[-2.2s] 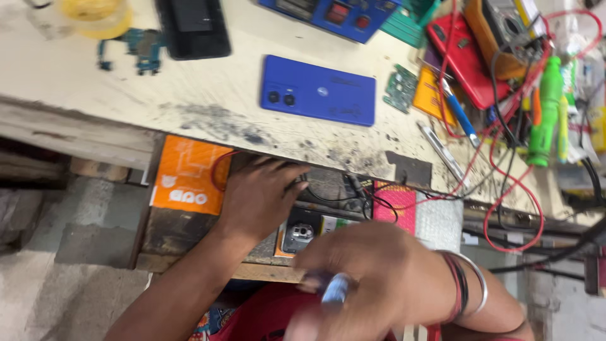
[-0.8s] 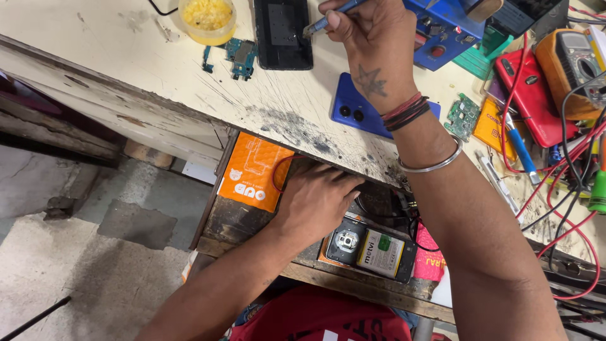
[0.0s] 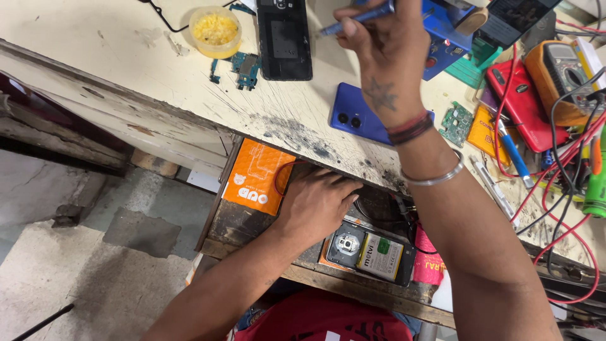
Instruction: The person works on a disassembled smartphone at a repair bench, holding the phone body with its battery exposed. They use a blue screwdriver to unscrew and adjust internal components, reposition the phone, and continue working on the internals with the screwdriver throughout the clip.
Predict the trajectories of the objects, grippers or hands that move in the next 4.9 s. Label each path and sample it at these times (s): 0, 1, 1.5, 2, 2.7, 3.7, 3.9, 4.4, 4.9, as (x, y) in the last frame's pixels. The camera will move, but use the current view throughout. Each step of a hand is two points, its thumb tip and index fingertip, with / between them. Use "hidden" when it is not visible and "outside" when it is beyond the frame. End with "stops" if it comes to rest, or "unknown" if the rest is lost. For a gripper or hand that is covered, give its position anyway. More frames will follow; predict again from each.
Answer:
blue precision screwdriver: (358, 18) (425, 198) (424, 200) (418, 211) (424, 212) (396, 240) (390, 237) hidden hidden
left hand: (355, 197)/(358, 184) (375, 216)/(370, 203) (369, 211)/(369, 202) (367, 209)/(368, 201) (372, 211)/(374, 201) (366, 224)/(370, 216) (366, 225)/(370, 215) (365, 221)/(368, 213) (367, 210)/(367, 206)
right hand: (343, 13)/outside (422, 196)/(451, 190) (420, 198)/(449, 192) (409, 211)/(436, 203) (413, 211)/(448, 200) (387, 242)/(407, 230) (389, 251)/(391, 244) (384, 251)/(387, 236) (387, 247)/(387, 236)

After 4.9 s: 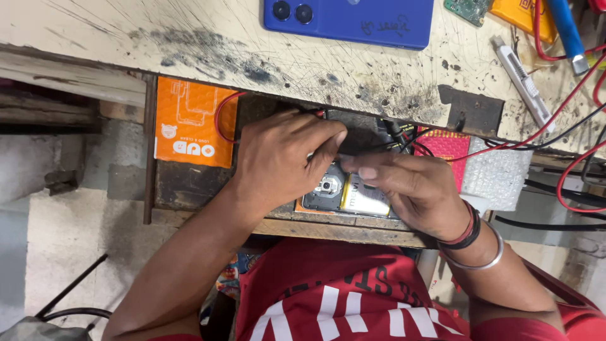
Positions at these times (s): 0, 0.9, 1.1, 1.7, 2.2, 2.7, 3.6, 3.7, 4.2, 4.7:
blue precision screwdriver: hidden (377, 166) (425, 147) (417, 152) (416, 153) (417, 157) (419, 152) (417, 152) (418, 150) (411, 154)
left hand: (341, 137)/(341, 131) (343, 147)/(343, 135) (346, 150)/(346, 139) (349, 157)/(349, 145) (351, 156)/(348, 146) (350, 155)/(350, 145) (350, 153)/(351, 142) (350, 155)/(351, 144) (348, 152)/(348, 138) (346, 149)/(346, 136)
right hand: (371, 178)/(368, 168) (367, 174)/(381, 146) (408, 150)/(457, 136) (402, 151)/(456, 143) (404, 151)/(456, 147) (404, 156)/(456, 153) (406, 150)/(459, 142) (402, 151)/(456, 143) (408, 149)/(461, 140) (403, 156)/(451, 152)

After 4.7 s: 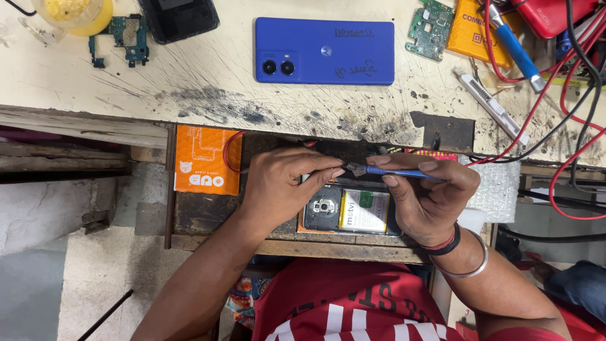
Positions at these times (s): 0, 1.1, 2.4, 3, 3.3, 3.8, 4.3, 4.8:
blue precision screwdriver: (396, 172) (381, 179) (348, 188) (341, 182) (336, 181) (336, 182) (346, 180) (341, 182)
left hand: (338, 172)/(337, 161) (329, 171)/(339, 162) (318, 173)/(330, 175) (322, 171)/(328, 172) (322, 171)/(330, 171) (314, 163)/(329, 161) (325, 164)/(328, 156) (322, 167)/(320, 159)
right hand: (390, 175)/(429, 167) (382, 183)/(411, 172) (347, 198)/(351, 178) (347, 189)/(348, 171) (343, 189)/(341, 173) (342, 191)/(343, 170) (343, 193)/(347, 168) (339, 196)/(343, 173)

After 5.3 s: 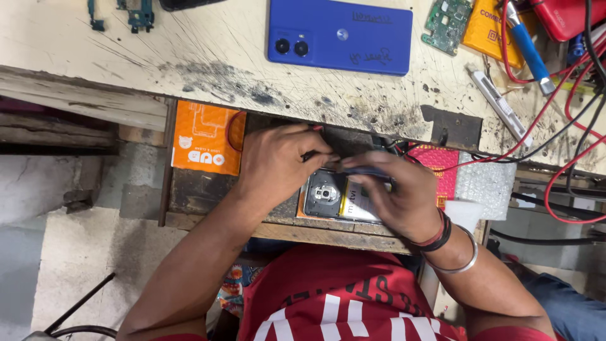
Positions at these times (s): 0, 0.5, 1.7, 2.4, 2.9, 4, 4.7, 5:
blue precision screwdriver: (362, 170) (379, 162) (344, 184) (323, 186) (319, 186) (317, 191) (337, 191) (399, 170)
left hand: (329, 156)/(325, 149) (335, 161)/(325, 154) (325, 166)/(332, 148) (314, 148)/(332, 145) (321, 154)/(331, 147) (323, 159)/(331, 146) (323, 146)/(329, 139) (328, 167)/(325, 145)
right hand: (354, 177)/(373, 150) (365, 167)/(403, 155) (335, 193)/(354, 161) (326, 192)/(323, 177) (320, 202)/(318, 185) (315, 198)/(322, 180) (328, 199)/(347, 171) (376, 179)/(391, 163)

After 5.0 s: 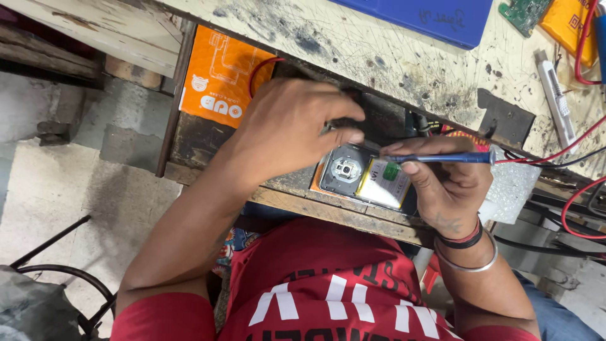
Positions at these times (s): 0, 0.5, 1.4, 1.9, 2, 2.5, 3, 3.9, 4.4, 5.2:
blue precision screwdriver: (434, 157) (423, 156) (394, 165) (395, 167) (395, 169) (392, 173) (389, 174) (386, 173) (394, 172) (388, 185)
left hand: (355, 141)/(355, 116) (323, 201)/(342, 136) (326, 199)/(343, 130) (328, 200)/(343, 129) (329, 200)/(342, 129) (327, 198)/(342, 131) (328, 199)/(340, 133) (328, 200)/(340, 133) (328, 199)/(344, 131) (325, 194)/(348, 130)
right hand: (406, 162)/(426, 148) (395, 165)/(408, 151) (362, 169)/(364, 161) (361, 168)/(366, 161) (363, 168)/(366, 163) (359, 170)/(364, 165) (357, 168)/(359, 164) (351, 167)/(354, 163) (360, 173)/(361, 167) (352, 184)/(354, 177)

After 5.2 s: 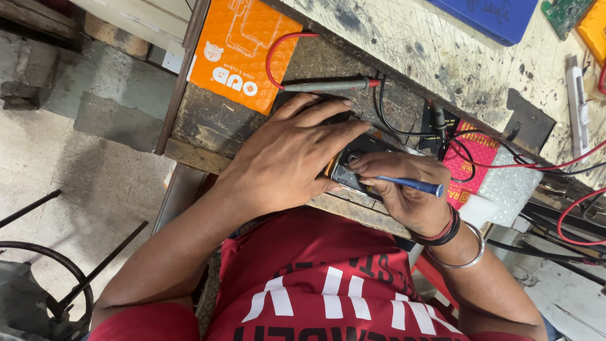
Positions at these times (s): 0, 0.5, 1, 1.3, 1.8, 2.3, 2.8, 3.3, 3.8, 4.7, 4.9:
blue precision screwdriver: (402, 182) (399, 183) (463, 190) (432, 202) (405, 186) (405, 182) hidden hidden hidden hidden hidden
left hand: (333, 186)/(366, 122) (335, 189)/(364, 124) (341, 191)/(368, 125) (341, 194)/(366, 127) (342, 193)/(366, 126) (341, 189)/(364, 126) (343, 191)/(367, 123) (341, 190)/(363, 124) (339, 190)/(358, 133) (340, 191)/(360, 136) (342, 193)/(363, 134)
right hand: (365, 178)/(367, 171) (363, 178)/(364, 171) (452, 204)/(444, 176) (439, 218)/(429, 191) (438, 210)/(418, 186) (432, 207)/(414, 179) (413, 205)/(413, 194) (409, 208)/(414, 196) (403, 207)/(408, 197) (418, 205)/(411, 181) (435, 216)/(410, 183)

